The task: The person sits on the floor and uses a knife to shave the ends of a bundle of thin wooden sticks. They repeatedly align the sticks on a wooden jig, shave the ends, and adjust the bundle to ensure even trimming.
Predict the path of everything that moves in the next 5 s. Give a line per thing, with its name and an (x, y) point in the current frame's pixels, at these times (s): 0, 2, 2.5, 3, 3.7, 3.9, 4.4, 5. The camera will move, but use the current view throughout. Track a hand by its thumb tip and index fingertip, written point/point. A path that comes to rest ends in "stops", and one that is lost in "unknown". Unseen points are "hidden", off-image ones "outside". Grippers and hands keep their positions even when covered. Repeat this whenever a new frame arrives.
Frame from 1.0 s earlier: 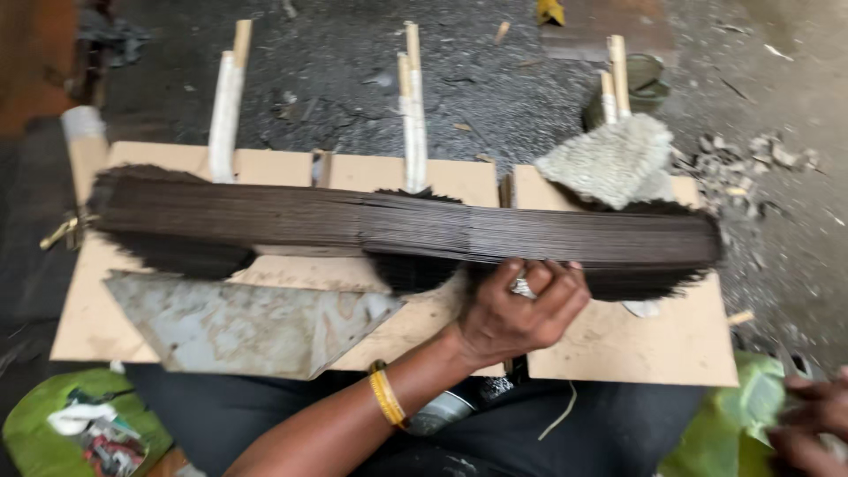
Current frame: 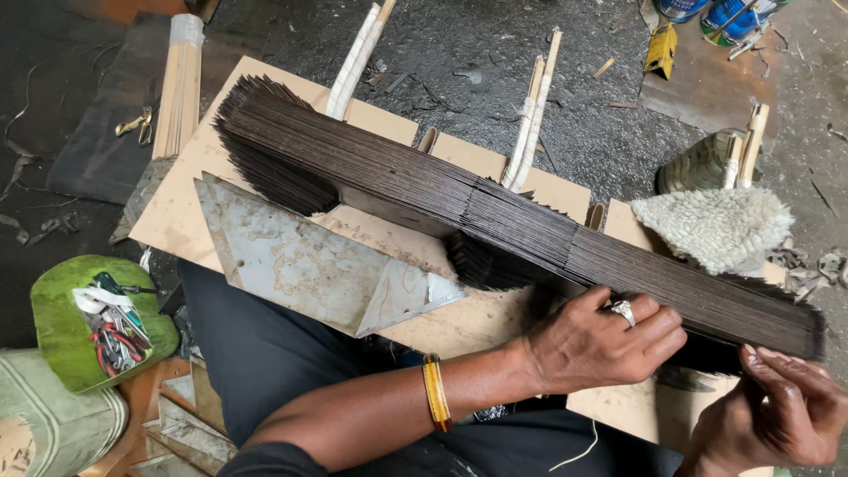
short angle-cut metal sheet: (289, 261) (289, 261) (289, 261) (289, 261) (287, 263) (266, 257) (303, 359) (775, 357)
left hand: (668, 336)/(661, 328) (606, 334)/(623, 323) (300, 341)/(320, 226) (305, 326)/(335, 229) (289, 322)/(316, 236) (278, 319)/(299, 233) (293, 472)/(350, 261) (544, 335)/(575, 292)

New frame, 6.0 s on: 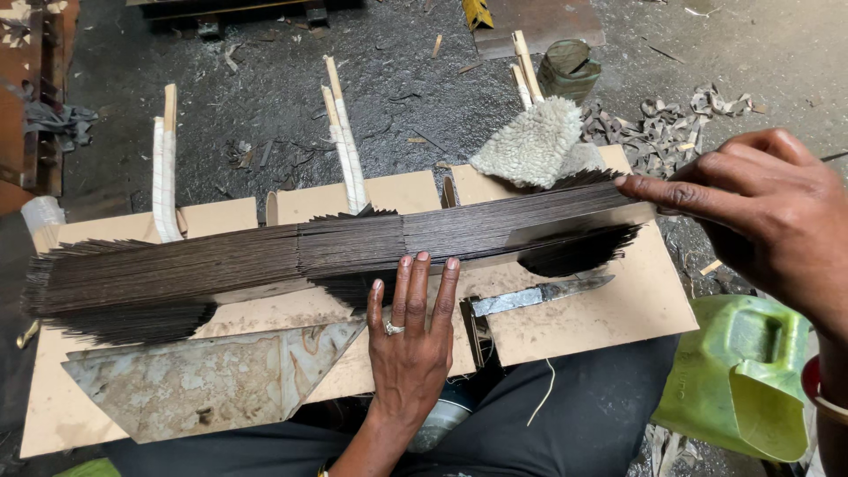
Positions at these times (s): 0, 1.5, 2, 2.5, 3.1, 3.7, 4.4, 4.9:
short angle-cut metal sheet: (586, 224) (526, 252) (514, 252) (513, 235) hidden hidden hidden hidden
long trapezoid metal sheet: (212, 380) (212, 380) (212, 380) (212, 380) (212, 380) (225, 370) (78, 385) (211, 394)
left hand: (442, 307)/(454, 268) (404, 301)/(392, 267) (420, 279)/(429, 252) (438, 279)/(436, 254) (362, 334)/(356, 293) (245, 433)/(234, 328) outside (200, 462)/(205, 363)
right hand: (686, 212)/(627, 173) (589, 245)/(535, 221) (555, 251)/(520, 234) (551, 248)/(527, 234) (528, 279)/(511, 265) (334, 356)/(315, 324) (361, 359)/(331, 335) (356, 353)/(330, 327)

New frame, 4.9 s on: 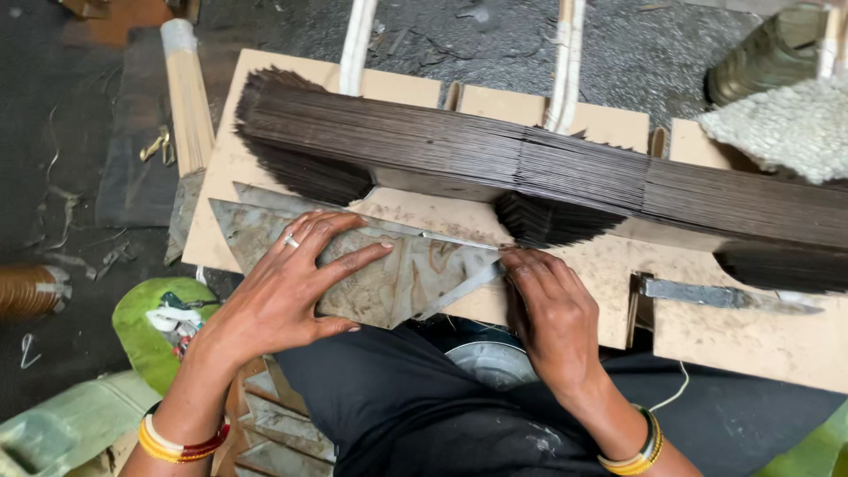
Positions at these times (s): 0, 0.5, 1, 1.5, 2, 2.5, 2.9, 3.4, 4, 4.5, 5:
knife with taped handle: (729, 297) (729, 297) (729, 297) (729, 297) (729, 297) (729, 297) (701, 294) (790, 343) (691, 243) (646, 276) (640, 284)
long trapezoid metal sheet: (358, 272) (364, 259) (365, 265) (371, 264) (371, 270) (387, 273) (377, 266) (318, 247) (291, 216) (373, 197) (424, 173)
left hand: (351, 332)/(386, 245) (359, 318)/(398, 237) (361, 336)/(402, 251) (363, 341)/(412, 258) (366, 331)/(423, 266) (390, 282)/(438, 252) (400, 282)/(451, 251) (336, 238)/(348, 198) (274, 226)/(263, 178) (375, 193)/(403, 143) (484, 183)/(550, 141)
right hand: (520, 290)/(509, 254) (513, 277)/(516, 256) (512, 289)/(532, 246) (506, 298)/(510, 261) (507, 301)/(514, 273) (576, 317)/(589, 323) (716, 313)/(714, 269) (795, 338)/(818, 318) (701, 250)/(726, 246) (658, 278)/(662, 281) (665, 307)/(654, 295)

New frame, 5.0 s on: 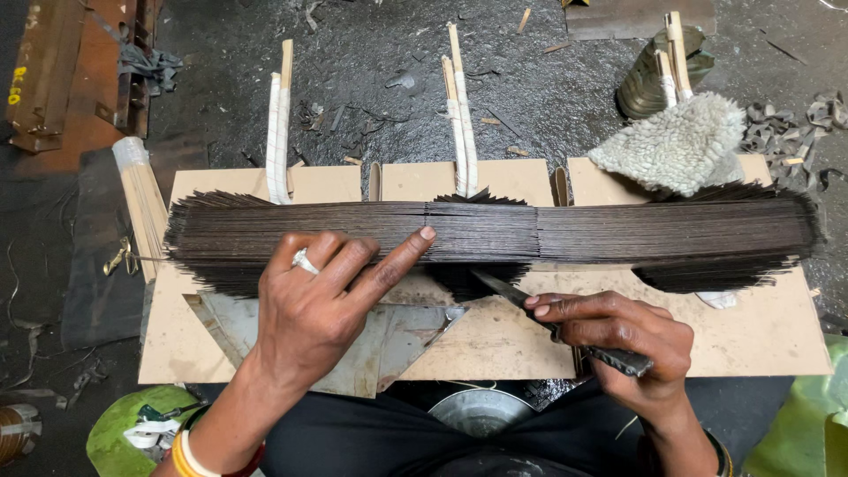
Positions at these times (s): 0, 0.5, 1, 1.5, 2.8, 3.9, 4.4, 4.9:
knife with taped handle: (556, 325) (523, 329) (488, 308) stops
long trapezoid metal sheet: (344, 262) (324, 257) (299, 257) (306, 252) (296, 251) (286, 253) (277, 258) (273, 260)
left hand: (389, 268)/(429, 227) (387, 252)/(430, 214) (385, 233)/(388, 206) (158, 277)/(153, 280) (175, 260)/(175, 268) (195, 274)/(174, 271) (198, 281)/(176, 283) (195, 282)/(178, 284)
right hand: (586, 340)/(571, 332) (491, 360)/(460, 321) (433, 256)/(414, 215) (414, 256)/(379, 226) (399, 269)/(366, 234) (373, 262)/(351, 238) (370, 266)/(345, 240) (367, 266)/(344, 245)

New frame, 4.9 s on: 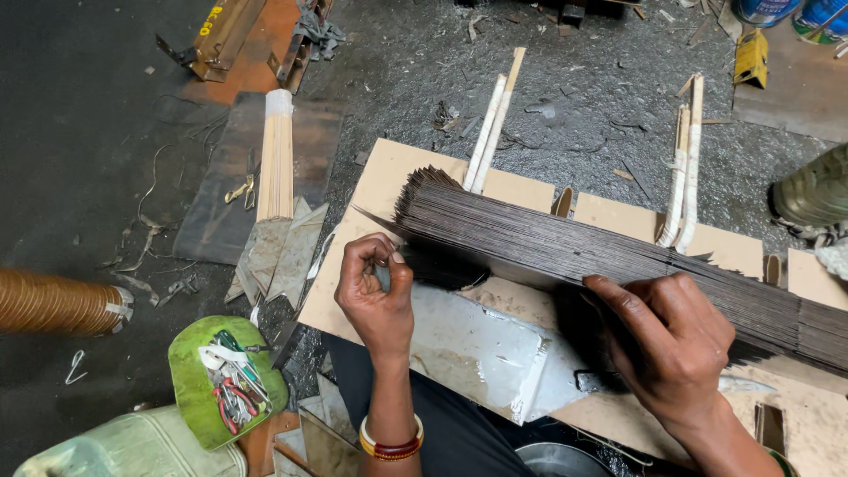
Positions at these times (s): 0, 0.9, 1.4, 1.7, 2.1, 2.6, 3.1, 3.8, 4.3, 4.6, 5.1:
knife with taped handle: (610, 382) (610, 382) (610, 382) (610, 382) (610, 382) (610, 382) (610, 382) (610, 382) (610, 382) (711, 416) (765, 444)
long trapezoid metal sheet: (497, 265) (521, 274) (535, 286) (523, 283) (510, 283) (508, 282) (505, 279) (549, 289) hidden hidden hidden
left hand: (399, 257)/(389, 254) (399, 242)/(390, 239) (433, 249)/(430, 239) (418, 247)/(419, 249) (414, 254)/(422, 261) (411, 255)/(423, 262) (412, 255)/(422, 265) (455, 256)/(459, 254) (491, 320)/(494, 287) (498, 440)/(536, 337) (501, 444)/(542, 351)
right hand: (600, 306)/(597, 279) (601, 322)/(591, 288) (604, 321)/(601, 290) (600, 329)/(603, 296) (601, 331)/(608, 306) (602, 327)/(609, 310) (607, 320)/(609, 309) (722, 373)/(722, 336) (709, 401)/(693, 368) (657, 446)/(622, 397) (689, 467)/(674, 416)

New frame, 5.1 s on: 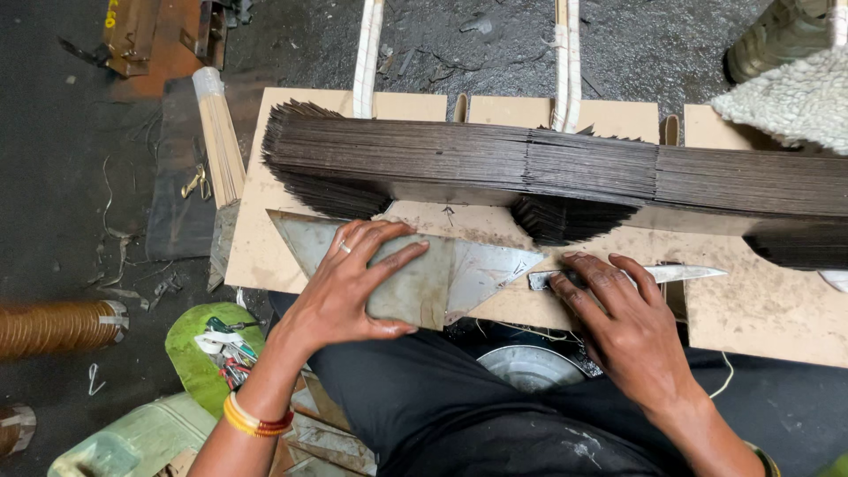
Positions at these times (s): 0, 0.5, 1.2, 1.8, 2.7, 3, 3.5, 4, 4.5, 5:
knife with taped handle: (625, 277) (571, 262) stops
short angle-cut metal sheet: (371, 272) (334, 275) (620, 88) (511, 59) (511, 64) (494, 70) (419, 150) (400, 164) (411, 173) (418, 181)
left hand: (411, 335)/(426, 244) (387, 334)/(387, 247) (459, 234)/(445, 181) (437, 225)/(444, 185) (437, 225)/(445, 187) (438, 225)/(445, 187) (403, 224)/(414, 208) (308, 147)/(302, 124) (316, 162)/(311, 147) (329, 176)/(334, 162)
right hand: (578, 317)/(555, 275) (510, 303)/(499, 269) (686, 198)/(703, 177) (622, 144)/(633, 131) (622, 153)/(633, 143) (613, 153)/(616, 139) (551, 168)/(539, 151) (546, 177)/(497, 150) (549, 195)/(512, 163) (520, 209)/(504, 172)

